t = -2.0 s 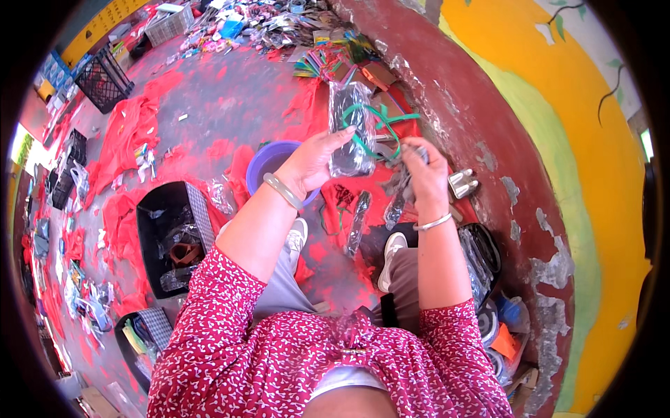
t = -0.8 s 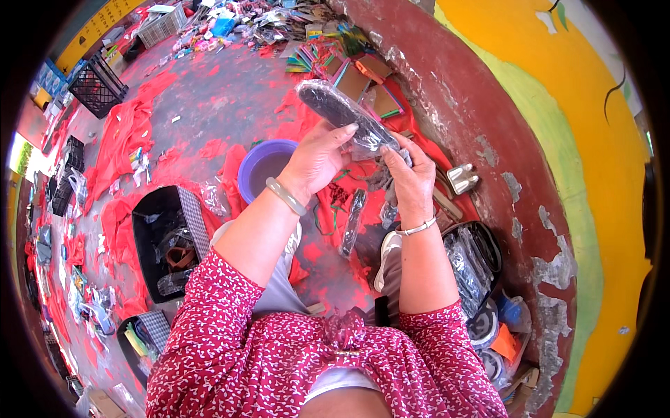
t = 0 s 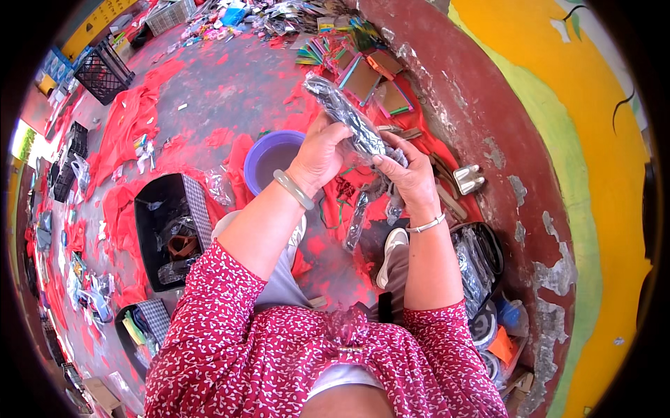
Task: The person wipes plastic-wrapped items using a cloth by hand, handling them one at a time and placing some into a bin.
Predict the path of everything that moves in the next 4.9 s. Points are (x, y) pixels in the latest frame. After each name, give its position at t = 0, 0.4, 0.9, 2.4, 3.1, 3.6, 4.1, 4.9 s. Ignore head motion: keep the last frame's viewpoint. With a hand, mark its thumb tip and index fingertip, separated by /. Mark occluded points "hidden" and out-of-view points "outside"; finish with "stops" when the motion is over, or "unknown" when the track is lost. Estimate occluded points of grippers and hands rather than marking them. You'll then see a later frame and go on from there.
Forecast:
black insoles in clear plastic wrap: (351, 120) (353, 118) (377, 111) (369, 151) hidden hidden (366, 205) (359, 132)
grey wiping cloth: (385, 186) (388, 186) (385, 189) (436, 146) (380, 149) (374, 160) (416, 175) (339, 168)
left hand: (352, 129)/(361, 114) (363, 139)/(368, 102) (380, 141)/(386, 114) (374, 160)/(380, 156) (401, 152)/(408, 132) (401, 173)/(409, 151) (368, 216)/(367, 214) (349, 168)/(346, 144)
right hand: (374, 156)/(380, 136) (393, 143)/(391, 137) (400, 144)/(384, 145) (490, 139)/(463, 121) (392, 143)/(419, 118) (404, 146)/(407, 141) (444, 137)/(442, 137) (399, 204)/(397, 201)

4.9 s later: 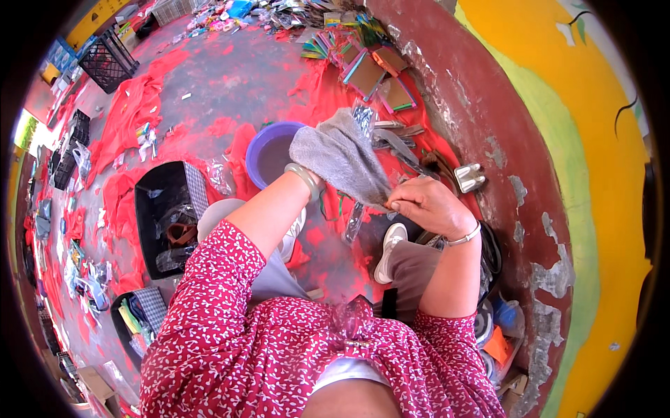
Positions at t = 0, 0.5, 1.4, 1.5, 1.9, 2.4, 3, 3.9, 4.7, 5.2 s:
black insoles in clear plastic wrap: (362, 123) (395, 130) hidden hidden hidden hidden hidden (374, 157) (400, 117) (390, 109)
grey wiping cloth: (341, 157) (349, 166) (382, 166) (383, 162) (388, 160) (387, 156) (393, 158) (424, 125) (368, 145) (386, 140)
left hand: (351, 158)/(349, 135) (371, 173)/(378, 153) (410, 166)/(423, 144) (411, 166)/(428, 146) (405, 172)/(411, 168) (398, 170)/(406, 162) (385, 186)/(388, 171) (375, 162)/(382, 158) (388, 173)/(395, 153) (375, 120)/(381, 121)
right hand: (400, 194)/(398, 191) (396, 143)/(396, 148) (404, 135)/(408, 133) (406, 136)/(409, 132) (416, 132)/(410, 127) (411, 134)/(403, 130) (418, 134)/(401, 134) (410, 152)/(410, 140) (382, 138)/(380, 129) (391, 129)/(385, 130)

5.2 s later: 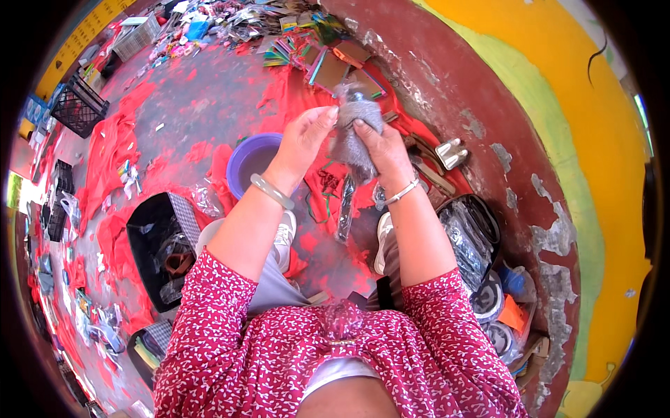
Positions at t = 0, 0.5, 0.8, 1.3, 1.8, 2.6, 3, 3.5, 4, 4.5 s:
black insoles in clear plastic wrap: (354, 102) (333, 126) (328, 114) (323, 110) (317, 119) (321, 107) (304, 115) (315, 105) (313, 104) (323, 108)
grey wiping cloth: (356, 134) (344, 157) (346, 156) (354, 135) (350, 145) (371, 139) (391, 111) (345, 130) (339, 140) (367, 128)
left hand: (338, 118)/(345, 116) (332, 107)/(344, 110) (337, 112)/(346, 114) (314, 101)/(326, 99) (316, 108)/(335, 106) (312, 99)/(324, 91) (292, 96)/(298, 98) (321, 106)/(337, 109) (315, 105)/(336, 107) (333, 113)/(343, 106)
right hand: (358, 122)/(353, 124) (348, 147)/(339, 139) (352, 139)/(345, 137) (370, 120)/(363, 115) (361, 136)/(356, 120) (389, 116)/(371, 108) (411, 118)/(391, 102) (354, 136)/(354, 116) (348, 142)/(353, 116) (380, 120)/(373, 112)

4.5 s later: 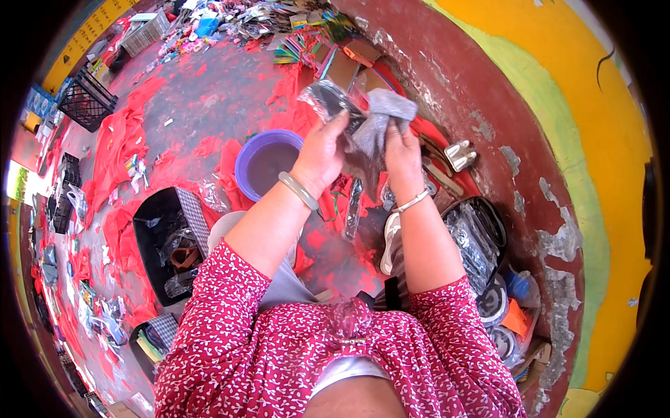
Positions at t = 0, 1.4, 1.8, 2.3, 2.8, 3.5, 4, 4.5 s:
black insoles in clear plastic wrap: (333, 107) (392, 175) (387, 127) (375, 157) (394, 162) (379, 105) (369, 114) (355, 94)
grey wiping cloth: (377, 127) (426, 134) (448, 136) (397, 131) (426, 130) (371, 131) (400, 125) (365, 136)
left hand: (343, 111)/(353, 105) (391, 168)/(404, 175) (390, 164)/(388, 138) (387, 179)/(392, 153) (384, 188)/(389, 157) (385, 166)/(380, 125) (371, 154)/(373, 118) (351, 122)/(368, 116)
right hand: (390, 119)/(383, 111) (444, 121)/(424, 110) (442, 114)/(433, 102) (409, 117)/(399, 114) (440, 119)/(430, 110) (367, 131)/(390, 101) (399, 120)/(393, 108) (368, 128)/(366, 109)

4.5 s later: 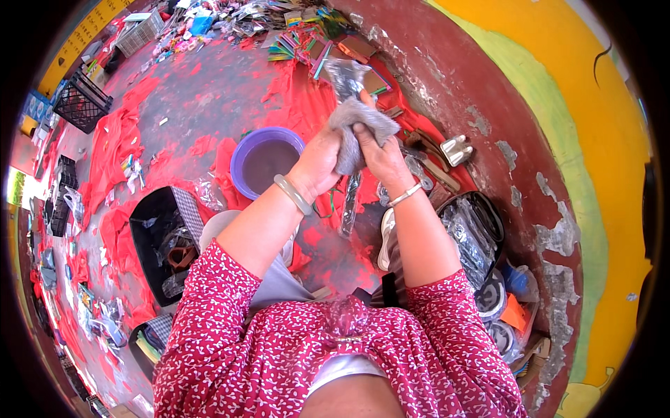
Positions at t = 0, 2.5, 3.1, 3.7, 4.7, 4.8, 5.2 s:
black insoles in clear plastic wrap: (348, 89) (333, 109) (319, 104) (314, 106) (327, 99) (328, 100) (319, 93)
grey wiping cloth: (358, 131) (406, 135) (352, 147) (343, 146) stops
left hand: (344, 117)/(361, 111) (338, 112)/(347, 101) (320, 96)/(342, 98) (316, 98)/(332, 104) (339, 111)/(345, 108) (337, 112)/(341, 107) (332, 106)/(336, 97)
right hand: (361, 123)/(360, 104) (415, 109)/(404, 104) (367, 143)/(362, 105) (358, 149)/(347, 132) (365, 145)/(357, 125) stops

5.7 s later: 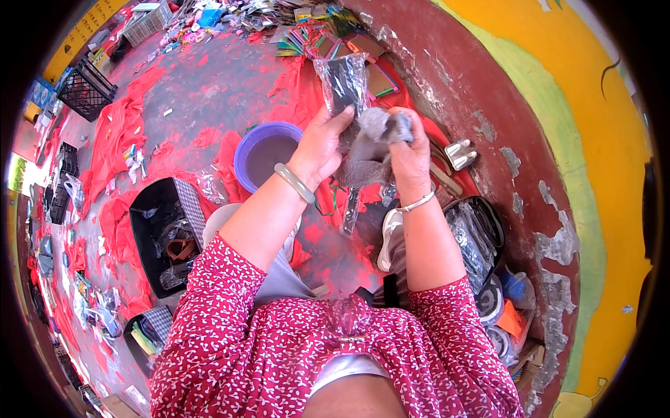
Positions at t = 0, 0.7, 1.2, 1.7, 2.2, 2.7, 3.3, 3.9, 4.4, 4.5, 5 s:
black insoles in clear plastic wrap: (344, 94) (389, 115) (397, 150) (398, 147) (158, 240) (171, 285) hidden hidden hidden hidden hidden
grey wiping cloth: (375, 141) (375, 142) (428, 137) (454, 140) (410, 154) (399, 177) (403, 180) (444, 177) (484, 195) (485, 195) (473, 203)
left hand: (351, 108)/(356, 101) (375, 140)/(384, 124) (391, 161)/(394, 148) (365, 166)/(372, 149) (165, 260)/(164, 243) (177, 292)/(176, 286) (179, 238)/(188, 238) (161, 208)/(167, 205) (365, 166)/(360, 166) (364, 186)/(359, 185) (356, 203)/(344, 195)
right hand: (387, 131)/(390, 111) (378, 129)/(395, 103) (438, 114)/(423, 110) (466, 124)/(456, 122) (424, 133)/(413, 136) (400, 149)/(391, 156) (409, 157)/(399, 160) (484, 145)/(462, 140) (524, 179)/(514, 167) (522, 181)/(512, 170) (506, 176)/(497, 168)

